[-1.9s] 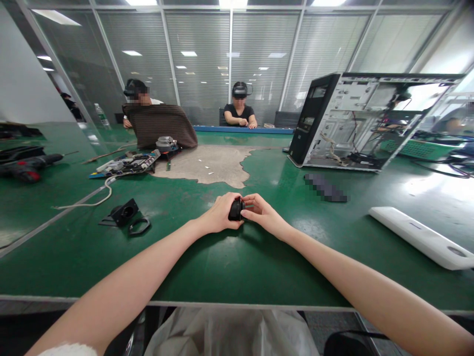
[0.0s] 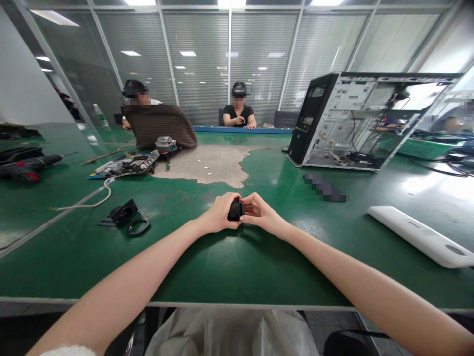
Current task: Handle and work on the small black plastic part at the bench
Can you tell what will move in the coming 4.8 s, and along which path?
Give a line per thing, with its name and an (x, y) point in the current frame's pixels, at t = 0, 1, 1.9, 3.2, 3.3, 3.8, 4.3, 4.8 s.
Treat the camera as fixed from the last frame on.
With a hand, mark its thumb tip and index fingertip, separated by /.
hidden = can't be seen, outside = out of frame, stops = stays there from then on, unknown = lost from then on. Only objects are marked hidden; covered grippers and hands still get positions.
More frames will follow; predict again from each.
right hand: (242, 219)/(244, 205) (242, 211)/(243, 203) (242, 216)/(246, 205) (241, 212)/(240, 205) (241, 214)/(240, 205) (241, 207)/(240, 203) (242, 209)/(242, 206) (242, 215)/(242, 207)

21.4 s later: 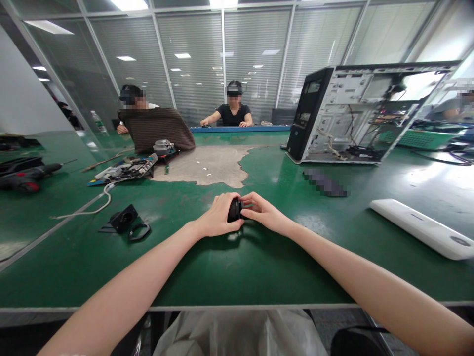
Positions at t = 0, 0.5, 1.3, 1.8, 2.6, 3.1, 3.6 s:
left hand: (241, 222)/(243, 199) (242, 221)/(243, 198) (242, 222)/(244, 199) (242, 222)/(243, 201) (242, 229)/(245, 204) (244, 229)/(246, 197) (241, 233)/(237, 185)

